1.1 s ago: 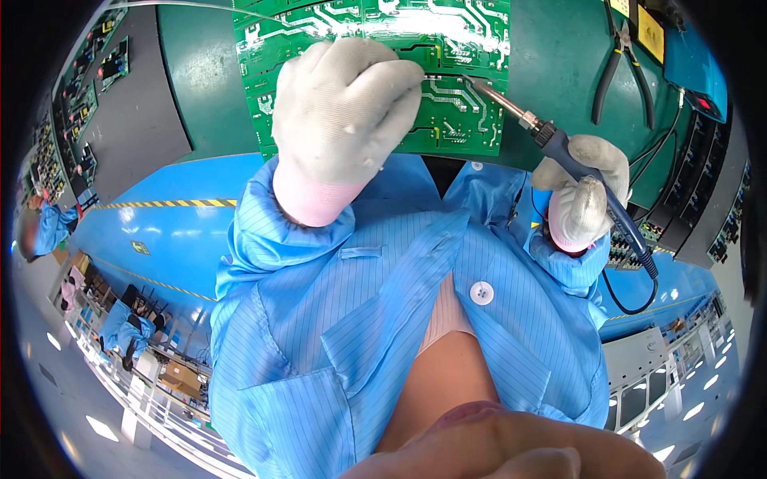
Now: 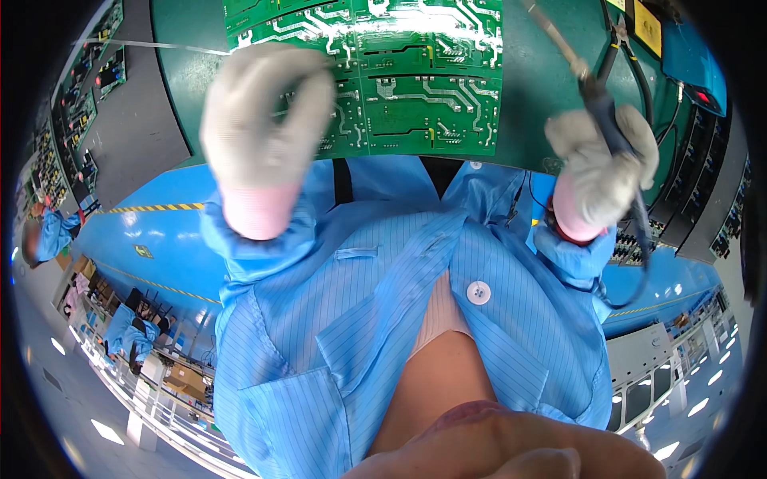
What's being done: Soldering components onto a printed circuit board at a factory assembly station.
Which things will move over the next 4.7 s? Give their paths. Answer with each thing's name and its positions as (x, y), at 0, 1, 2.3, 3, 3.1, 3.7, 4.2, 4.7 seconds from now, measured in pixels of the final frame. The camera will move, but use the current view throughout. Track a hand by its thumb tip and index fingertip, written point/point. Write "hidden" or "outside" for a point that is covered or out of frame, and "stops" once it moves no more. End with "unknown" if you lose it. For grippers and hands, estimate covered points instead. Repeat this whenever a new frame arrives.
large green circuit board panel: (363, 48) (355, 50) (361, 46) (380, 36) (374, 36) (382, 36) (383, 32) (382, 40)
soldering iron with dark blue handle: (602, 110) (587, 74) (604, 53) (614, 45) (607, 40) (612, 41) (607, 33) (615, 35)
thin solder wire: (162, 46) (149, 13) hidden hidden hidden hidden hidden hidden
left hand: (316, 80)/(315, 68) (212, 31)/(236, 11) (207, 23)/(237, 2) (199, 14)/outside (193, 22)/outside (193, 15)/outside (193, 25)/outside (192, 24)/outside
right hand: (622, 163)/(622, 102) (568, 107)/(617, 55) (607, 99)/(631, 44) (625, 93)/(640, 51) (620, 87)/(630, 44) (629, 91)/(637, 45) (628, 76)/(631, 37) (638, 85)/(623, 32)

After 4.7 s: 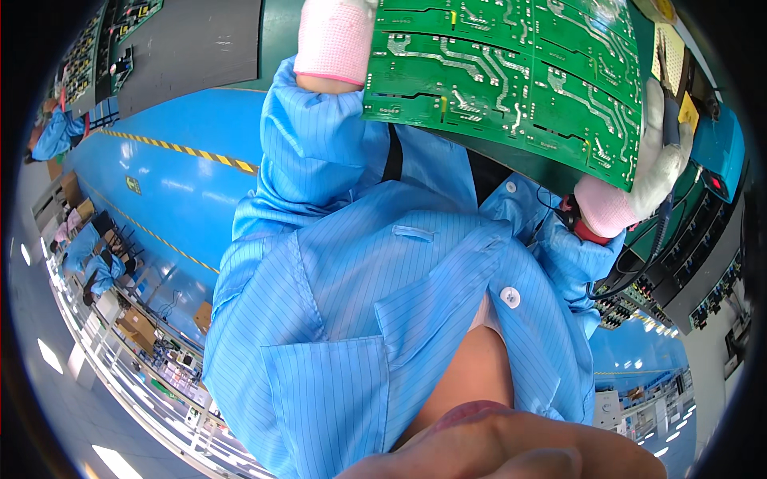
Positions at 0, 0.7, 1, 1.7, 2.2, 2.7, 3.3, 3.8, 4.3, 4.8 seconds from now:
large green circuit board panel: (527, 50) (519, 47) (516, 43) (513, 42) (512, 37) (506, 33) (529, 40) (532, 39) (523, 33) (521, 20)
soldering iron with dark blue handle: (671, 117) (670, 126) (674, 129) (675, 131) (681, 137) (681, 138) (674, 128) (659, 124) (636, 160) hidden
right hand: (679, 155)/(675, 117) (673, 160)/(686, 131) (680, 167)/(689, 122) (684, 189)/(691, 123) (692, 205)/(702, 130) (694, 208)/(702, 117) (690, 181)/(691, 128) (675, 174)/(667, 113) (646, 159)/(644, 106) (611, 142)/(648, 94)

